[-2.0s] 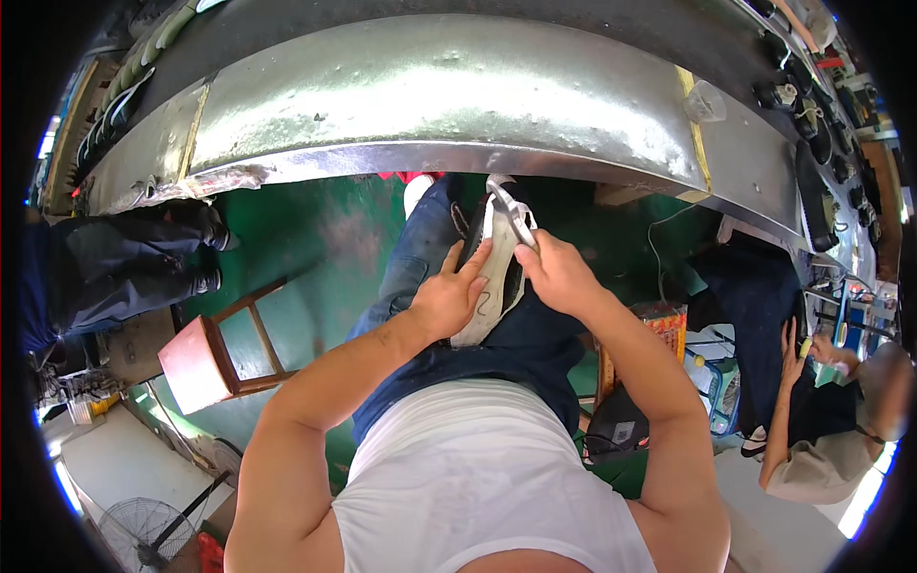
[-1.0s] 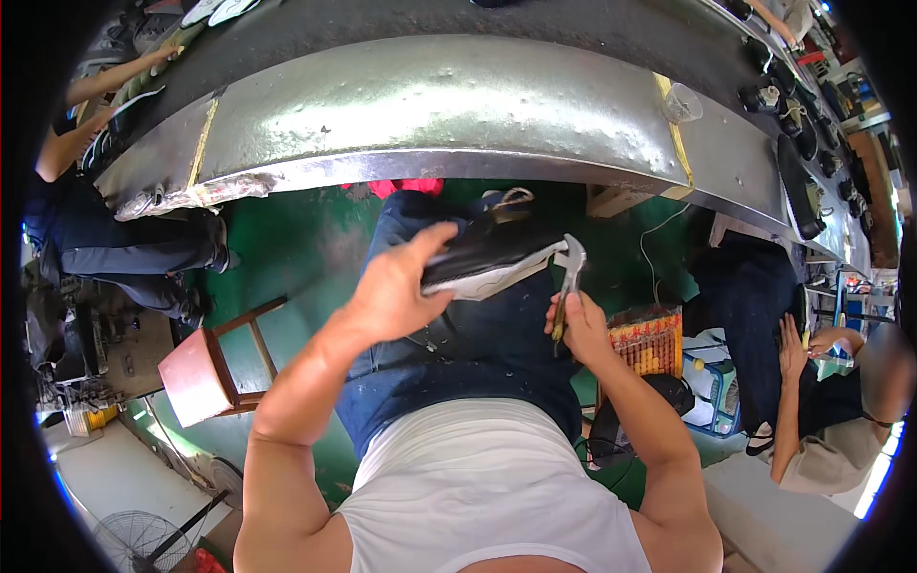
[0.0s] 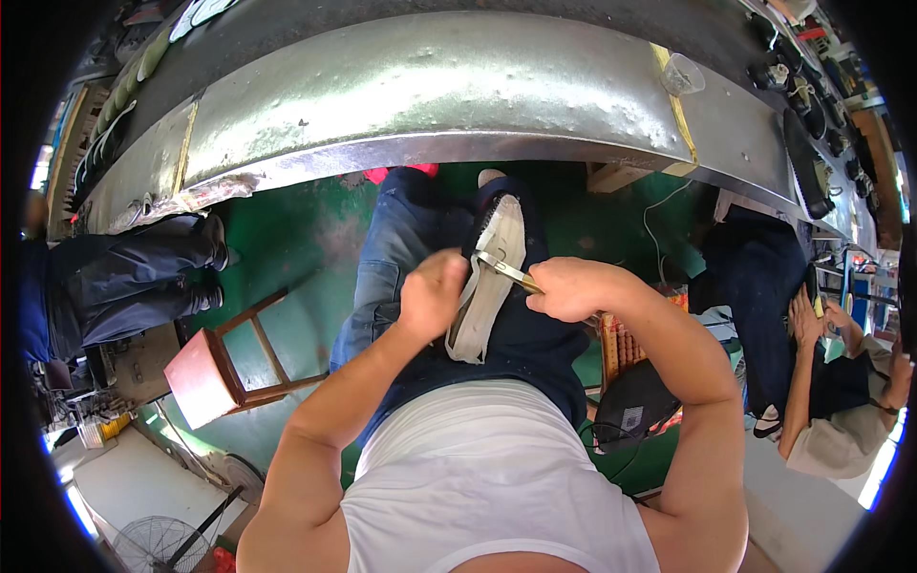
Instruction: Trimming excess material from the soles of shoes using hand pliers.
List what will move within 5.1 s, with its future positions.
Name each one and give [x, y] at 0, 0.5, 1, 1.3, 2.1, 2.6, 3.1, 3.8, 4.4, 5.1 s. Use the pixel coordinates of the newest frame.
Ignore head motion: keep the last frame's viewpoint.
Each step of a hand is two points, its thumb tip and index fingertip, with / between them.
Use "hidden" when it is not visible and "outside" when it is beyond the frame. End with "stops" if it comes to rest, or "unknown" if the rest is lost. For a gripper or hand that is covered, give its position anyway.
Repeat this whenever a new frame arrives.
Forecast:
metal lasting pliers: [510, 272] [508, 273] [514, 289] [545, 267] [502, 307] [513, 327] [523, 339] [550, 256] [595, 242] [599, 117]
black and olive shoe with white underside: [484, 279] [479, 277] [483, 280] [484, 279] [478, 281] [486, 280] [485, 282] [480, 281] [432, 240] outside
left hand: [464, 261]/[461, 253] [478, 255]/[468, 231] [486, 250]/[469, 232] [492, 250]/[465, 240] [493, 252]/[473, 246] [489, 288]/[465, 242] [471, 326]/[447, 278] [475, 320]/[445, 269] [356, 305]/[368, 229] outside
right hand: [531, 306]/[546, 300] [522, 294]/[533, 287] [509, 304]/[502, 312] [549, 284]/[543, 297] [525, 325]/[527, 296] [529, 354]/[539, 344] [541, 365]/[551, 371] [546, 278]/[539, 288] [588, 272]/[604, 252] [609, 136]/[632, 111]

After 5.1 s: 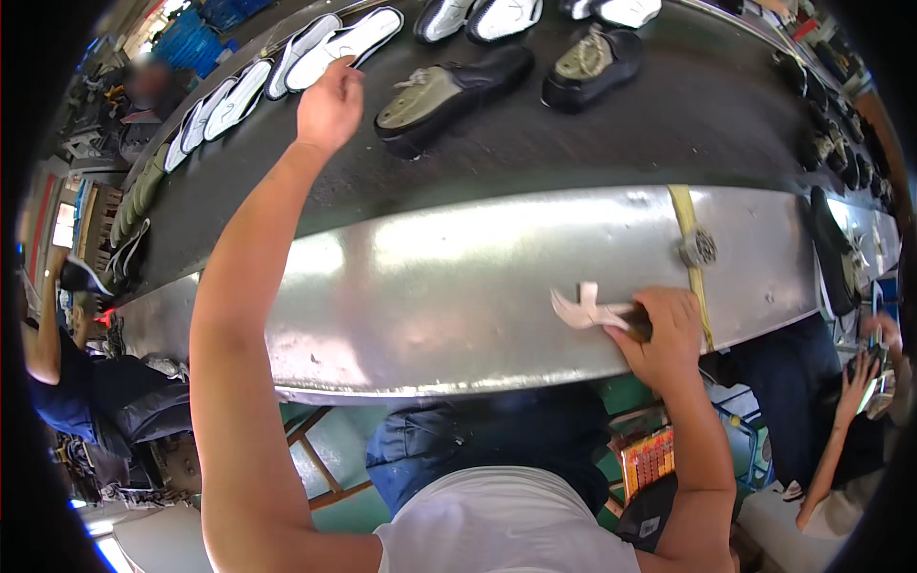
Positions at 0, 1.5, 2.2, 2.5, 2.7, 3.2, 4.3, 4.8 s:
metal lasting pliers: [602, 311] [598, 375] [534, 475] [512, 477] [498, 444] [486, 441] [562, 440] [520, 469]
black and olive shoe with white underside: [347, 46] [476, 496] [480, 492] [467, 490] [462, 483] [455, 469] [499, 449] [506, 454]
left hand: [352, 78]/[353, 59] [464, 509]/[430, 451] [487, 455]/[473, 398] [458, 445]/[449, 407] [446, 433]/[442, 401] [437, 419]/[434, 390] [492, 478]/[479, 423] [494, 472]/[484, 430]
right hand: [613, 328]/[638, 300] [588, 406]/[610, 378] [539, 508]/[538, 489] [514, 495]/[508, 493] [506, 468]/[510, 458] [505, 469]/[510, 458] [565, 470]/[574, 461] [559, 486]/[556, 469]

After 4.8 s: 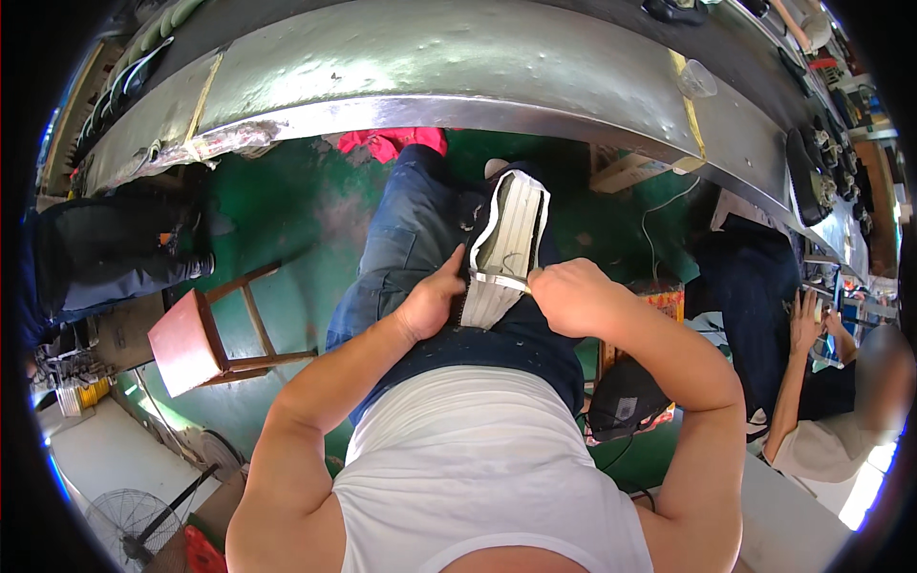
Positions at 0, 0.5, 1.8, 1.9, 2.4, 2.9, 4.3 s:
metal lasting pliers: [509, 282] [508, 285] [539, 226] [541, 235] [548, 229] [521, 217] [571, 272]
black and olive shoe with white underside: [502, 249] [498, 240] [505, 235] [504, 238] [499, 240] [493, 242] [489, 202]
left hand: [479, 281]/[468, 247] [453, 243]/[456, 235] [492, 266]/[504, 225] [492, 273]/[506, 231] [486, 277]/[499, 230] [488, 280]/[496, 231] [504, 214]/[481, 129]
right hand: [552, 307]/[548, 290] [547, 306]/[532, 268] [560, 251]/[566, 246] [559, 258]/[565, 256] [565, 258]/[578, 259] [528, 233]/[545, 236] [569, 292]/[556, 294]

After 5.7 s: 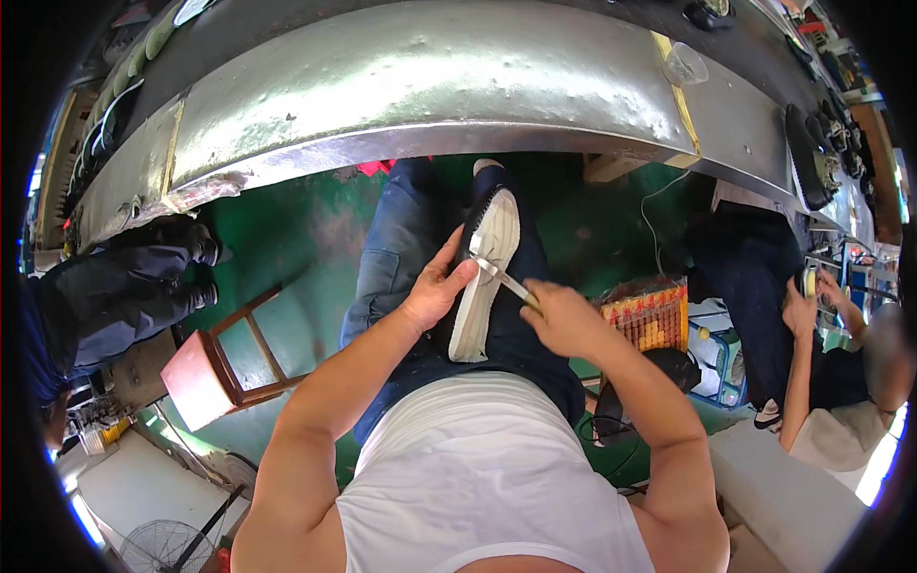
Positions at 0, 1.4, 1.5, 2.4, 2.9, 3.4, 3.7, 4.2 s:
metal lasting pliers: [509, 282] [513, 225] [514, 225] [497, 320] [511, 335] [517, 351] [513, 302] [725, 128]
black and olive shoe with white underside: [483, 272] [481, 277] [481, 277] [483, 274] [483, 278] [493, 274] [488, 267] [392, 138]
left hand: [475, 261]/[465, 226] [475, 267]/[488, 237] [475, 269]/[491, 241] [485, 266]/[480, 242] [481, 280]/[468, 234] [472, 319]/[446, 268] [479, 332]/[446, 268] [300, 203]/[346, 143]
right hand: [524, 308]/[525, 299] [519, 245]/[536, 268] [520, 243]/[531, 265] [526, 337]/[528, 318] [529, 358]/[534, 348] [538, 364]/[544, 353] [521, 331]/[529, 325] [716, 151]/[728, 145]

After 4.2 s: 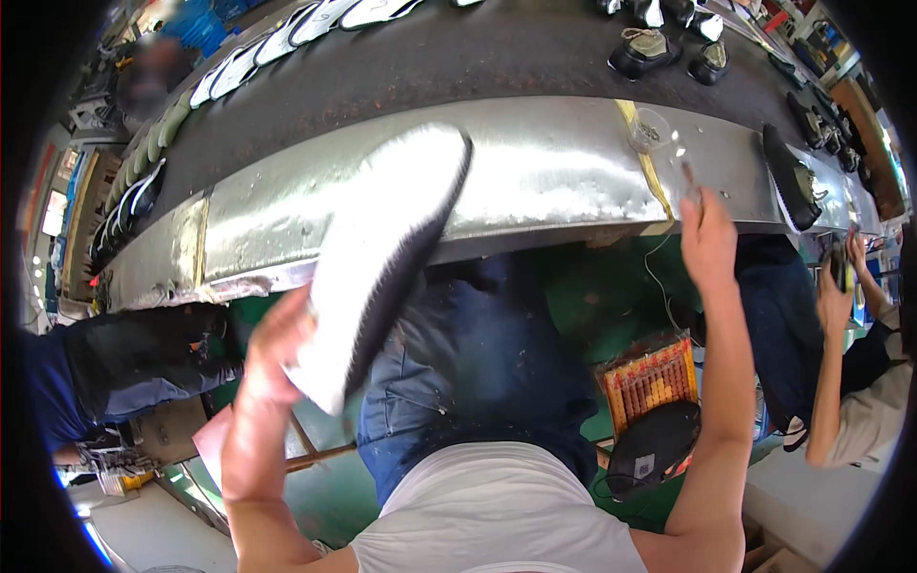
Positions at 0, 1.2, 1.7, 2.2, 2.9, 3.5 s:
metal lasting pliers: [689, 175] [690, 179] [686, 158] [672, 198] [501, 366] [472, 364]
black and olive shoe with white underside: [381, 258] [345, 65] stops
black shoe with white underside: [381, 10] outside [390, 43] [454, 389] [427, 386] [414, 383]
left hand: [313, 322]/[346, 261] outside [359, 133]/[355, 120] [457, 409]/[437, 354] [431, 341]/[424, 295] [410, 338]/[406, 303]
right hand: [683, 202]/[696, 191] [692, 196]/[714, 184] [690, 177]/[709, 171] [669, 222]/[680, 213] [513, 409]/[505, 393] [475, 394]/[470, 393]

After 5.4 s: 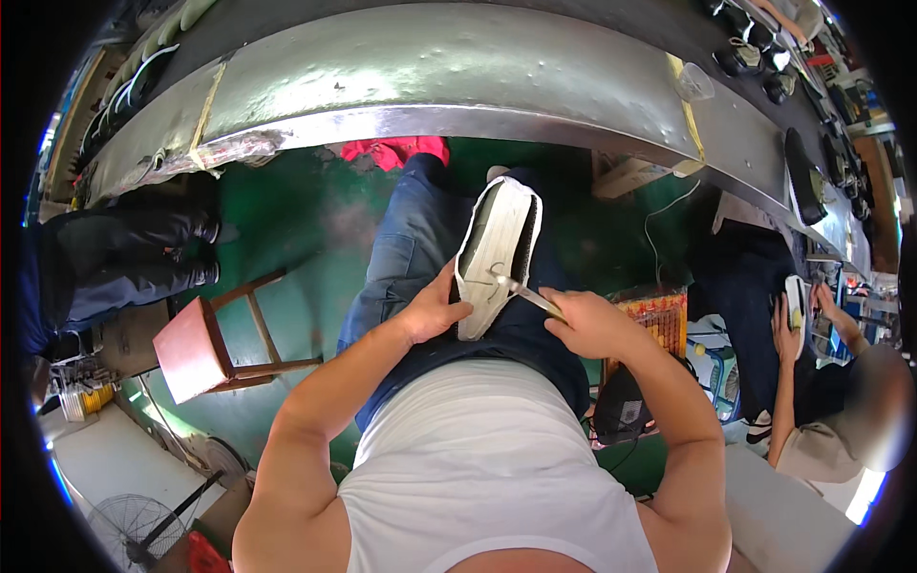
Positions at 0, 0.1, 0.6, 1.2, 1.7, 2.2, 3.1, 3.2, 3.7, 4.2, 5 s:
metal lasting pliers: [527, 294] [521, 287] [492, 291] [518, 244] [511, 207] [508, 232] [564, 269] [575, 270] [527, 275] [501, 259] [554, 252]
black shoe with white underside: [496, 258] [506, 258] [493, 252] [498, 248] [494, 248] [493, 250] [487, 223] [482, 208] [488, 256] [483, 254] [492, 261]
left hand: [467, 309]/[467, 254] [473, 311]/[471, 253] [446, 242]/[460, 243] [479, 256]/[476, 217] [487, 263]/[491, 222] [465, 271]/[443, 242] [448, 252]/[437, 187] [481, 223]/[449, 147] [476, 248]/[469, 235] [470, 216]/[477, 210] [505, 230]/[489, 222]
right hand: [550, 319]/[553, 299] [548, 313]/[539, 282] [515, 317]/[520, 302] [524, 261]/[533, 252] [520, 229]/[537, 232] [517, 256]/[529, 263] [549, 296]/[542, 290] [560, 293]/[550, 286] [539, 306]/[539, 293] [507, 288]/[517, 287] [549, 269]/[546, 281]

